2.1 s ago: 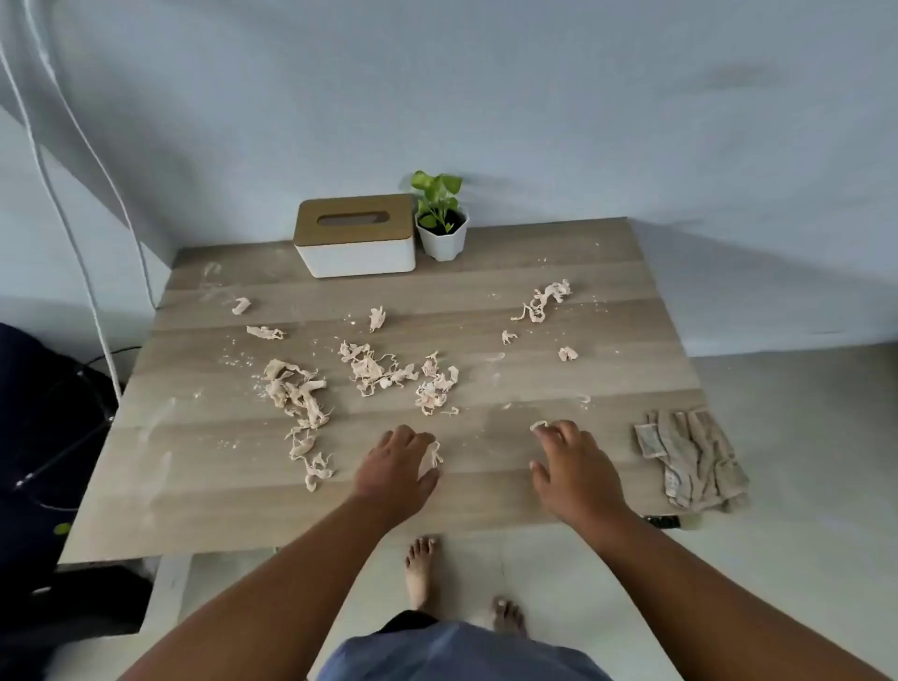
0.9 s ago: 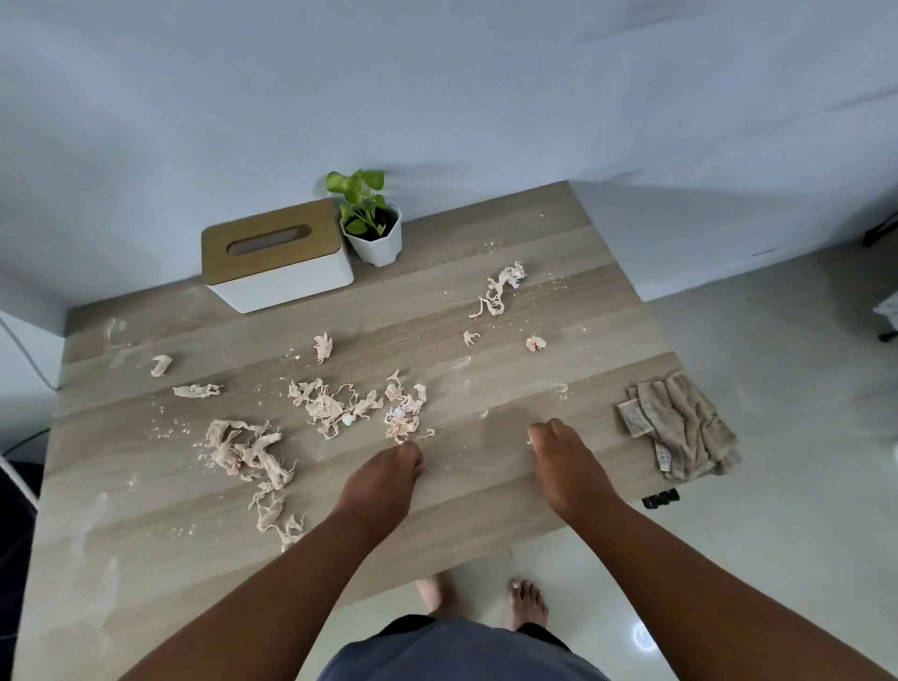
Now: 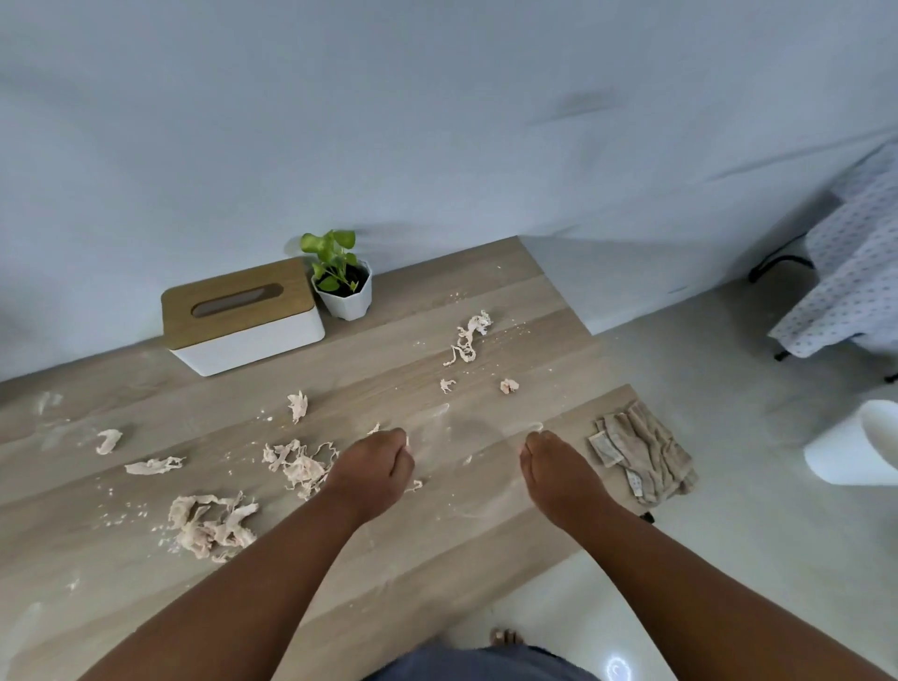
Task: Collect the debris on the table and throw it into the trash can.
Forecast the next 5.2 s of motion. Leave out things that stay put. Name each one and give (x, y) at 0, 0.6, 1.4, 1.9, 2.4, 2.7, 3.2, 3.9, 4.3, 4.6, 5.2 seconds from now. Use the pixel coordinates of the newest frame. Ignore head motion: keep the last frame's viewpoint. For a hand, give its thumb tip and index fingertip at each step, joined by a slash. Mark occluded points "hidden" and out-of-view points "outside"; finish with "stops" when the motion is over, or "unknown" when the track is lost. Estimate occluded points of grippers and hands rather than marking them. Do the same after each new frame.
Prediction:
stringy beige paper scraps: (470, 336) (470, 336) (470, 336) (470, 336) (470, 336) (470, 336) (464, 338) (467, 345) (466, 358) (465, 368) hidden
clump of beige paper shreds: (392, 460) (392, 460) (392, 460) (392, 460) (392, 460) (392, 460) (396, 447) (414, 446) (396, 448) (383, 449) (355, 452)
left hand: (407, 447)/(397, 462) (417, 419)/(422, 420) (454, 377)/(439, 375) (444, 385)/(432, 391) (422, 408)/(417, 421) (371, 442)/(372, 448) (416, 466)/(374, 442) (418, 433)/(405, 449) (407, 436)/(396, 450) (394, 465)/(383, 467) (363, 462)/(344, 446)
right hand: (527, 445)/(529, 459) (546, 428)/(534, 431) (498, 391)/(505, 379) (506, 385)/(507, 381) (505, 355)/(483, 350) (476, 338)/(482, 326) (453, 355)/(475, 327) (479, 344)/(473, 344) (458, 347)/(479, 353) (454, 358)/(474, 363) (440, 427)/(453, 434)

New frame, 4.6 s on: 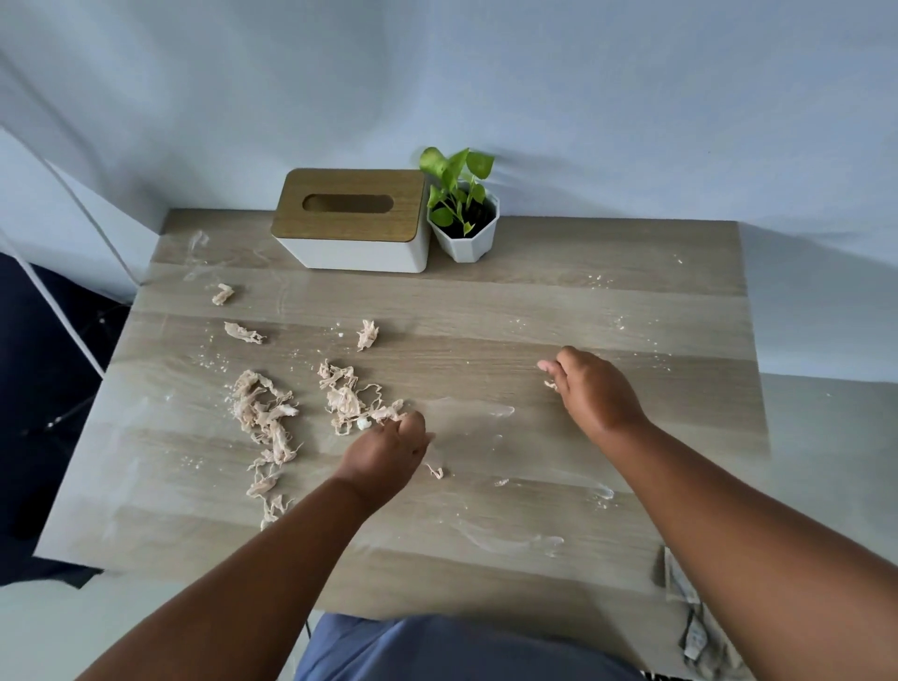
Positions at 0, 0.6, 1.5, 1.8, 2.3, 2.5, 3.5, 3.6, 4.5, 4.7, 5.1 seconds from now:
stringy beige paper scraps: (551, 382) hidden hidden hidden hidden hidden outside outside outside outside outside
clump of beige paper shreds: (421, 428) (397, 412) (381, 427) (384, 415) (434, 434) (457, 443) outside outside outside outside (877, 667)
left hand: (421, 447)/(406, 445) (393, 427)/(385, 401) (359, 439)/(368, 417) (380, 416)/(360, 417) (419, 412)/(403, 447) (442, 434)/(435, 451) outside outside outside outside outside
right hand: (545, 364)/(568, 380) (486, 434)/(500, 447) (449, 466)/(454, 465) (472, 457)/(468, 453) (503, 468)/(494, 506) (526, 486)/(513, 524) outside outside outside outside outside

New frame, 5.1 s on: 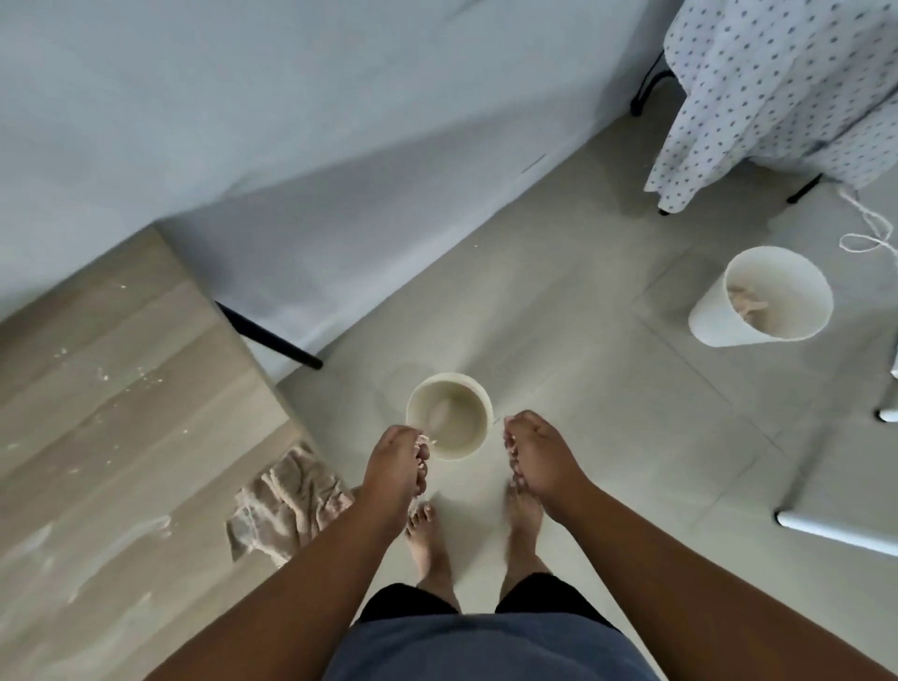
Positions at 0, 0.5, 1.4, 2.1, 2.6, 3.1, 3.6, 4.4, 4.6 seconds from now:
stringy beige paper scraps: (511, 449) (505, 426) (479, 430) (459, 400) (454, 398) (454, 398) hidden hidden hidden
clump of beige paper shreds: (421, 458) (454, 447) (447, 443) (441, 413) (446, 402) (446, 402) hidden hidden hidden
left hand: (416, 437)/(424, 440) (445, 424)/(452, 430) (439, 434)/(440, 431) (432, 419)/(424, 418) (435, 417)/(430, 415) (442, 399)/(438, 394) (386, 452)/(387, 462) outside outside
right hand: (510, 425)/(507, 439) (505, 414)/(501, 419) (481, 422)/(474, 418) (461, 413)/(463, 400) (469, 405)/(469, 393) (488, 382)/(482, 373) (411, 428)/(406, 424) (63, 678)/(55, 678) outside

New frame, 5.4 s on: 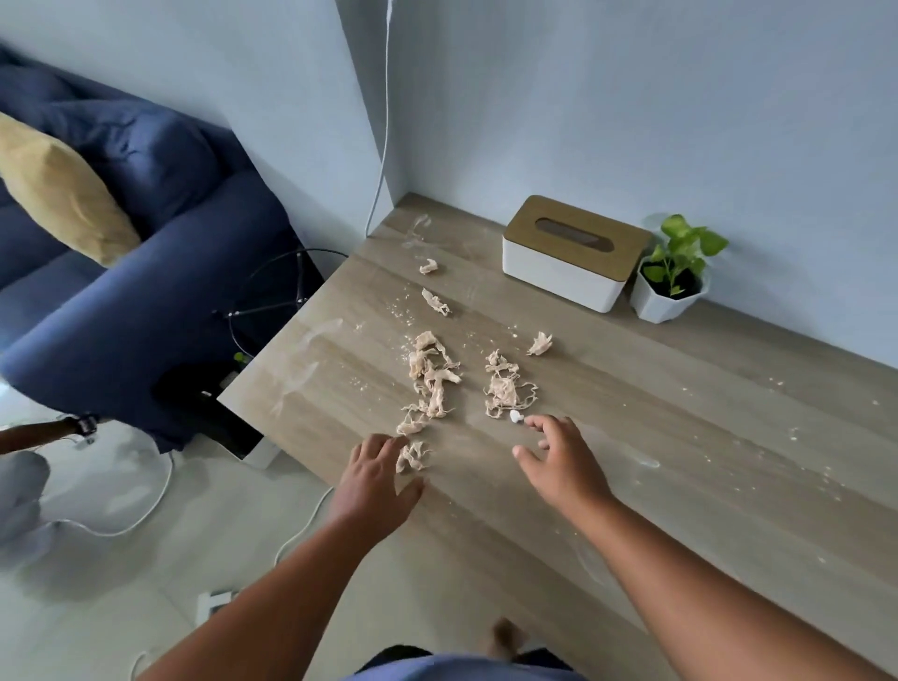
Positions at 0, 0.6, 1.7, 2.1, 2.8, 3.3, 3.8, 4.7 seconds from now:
large bunch of beige paper shreds: (429, 376) (429, 376) (418, 370) (412, 374) (404, 366) (395, 334) (400, 341) (431, 350)
tangle of beige and white paper shreds: (507, 388) (507, 388) (510, 411) (522, 401) (520, 396) (508, 384) (500, 364) (515, 351)
left hand: (424, 479)/(406, 445) (444, 463)/(435, 394) (441, 411)/(410, 402) (415, 375)/(395, 378) (408, 374)/(403, 363) (392, 333)/(403, 328) (415, 336)/(398, 336) (434, 346)/(419, 348)
right hand: (516, 448)/(525, 423) (498, 437)/(506, 386) (497, 406)/(514, 424) (514, 397)/(524, 399) (524, 395)/(523, 405) (521, 403)/(504, 389) (492, 362)/(540, 352) (521, 363)/(528, 363)

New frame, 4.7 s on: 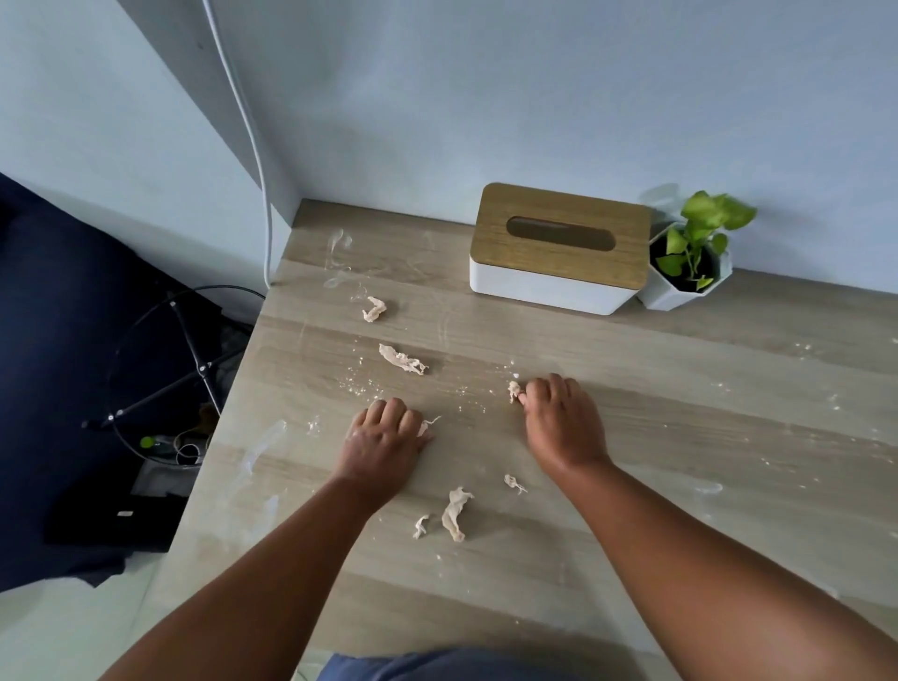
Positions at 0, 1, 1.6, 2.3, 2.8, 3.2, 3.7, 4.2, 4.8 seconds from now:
large bunch of beige paper shreds: (420, 427) hidden hidden (443, 506) hidden hidden hidden hidden hidden
tangle of beige and white paper shreds: (522, 395) (514, 482) hidden hidden hidden hidden hidden hidden (477, 406)
left hand: (425, 426)/(404, 430) (415, 496)/(417, 493) (411, 536)/(401, 536) (458, 513)/(440, 490) (460, 518)/(445, 506) (455, 496)/(452, 488) (481, 488)/(464, 471) (448, 495)/(464, 472) (356, 406)/(359, 403)
right hand: (533, 406)/(543, 407) (514, 468)/(529, 475) (518, 478)/(526, 484) (526, 431)/(551, 450) (509, 409)/(536, 422) (513, 397)/(549, 413) (501, 390)/(534, 387) (523, 396)/(532, 396) (481, 415)/(464, 406)

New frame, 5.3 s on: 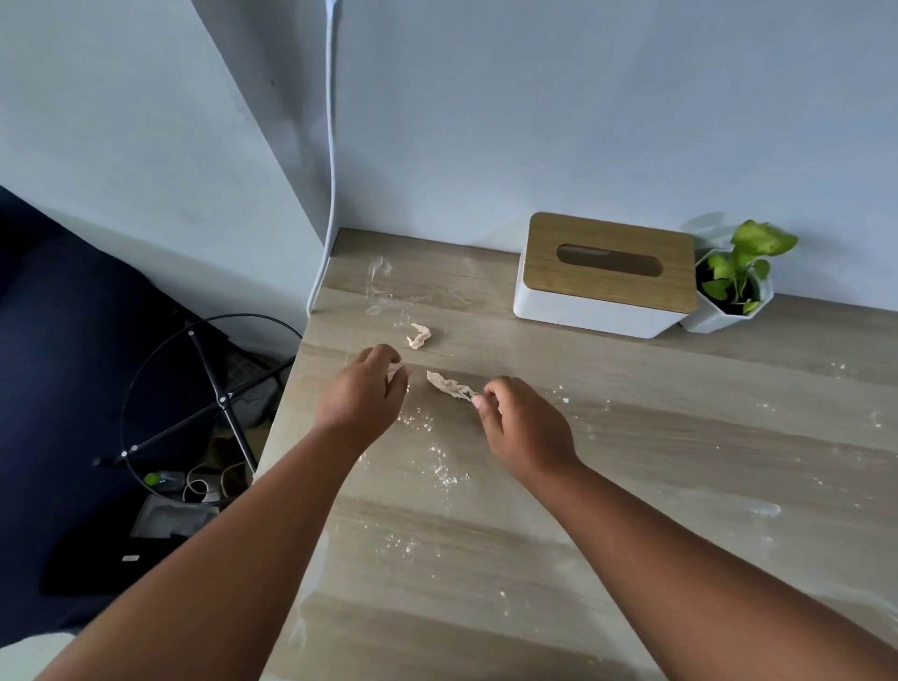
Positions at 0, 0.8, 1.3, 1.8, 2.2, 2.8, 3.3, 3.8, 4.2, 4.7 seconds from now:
large bunch of beige paper shreds: hidden (416, 338) (459, 404) (508, 479) (552, 546) outside outside outside outside outside
tangle of beige and white paper shreds: (480, 399) (451, 374) (523, 427) (608, 490) (699, 603) outside outside outside outside outside
left hand: (403, 367)/(394, 360) (415, 337)/(411, 339) (412, 392)/(408, 401) (481, 454)/(494, 450) (536, 522)/(551, 521) outside outside outside outside outside
right hand: (480, 395)/(488, 397) (460, 379)/(464, 381) (483, 396)/(497, 411) (621, 485)/(608, 469) (716, 587)/(707, 575) outside outside outside outside outside

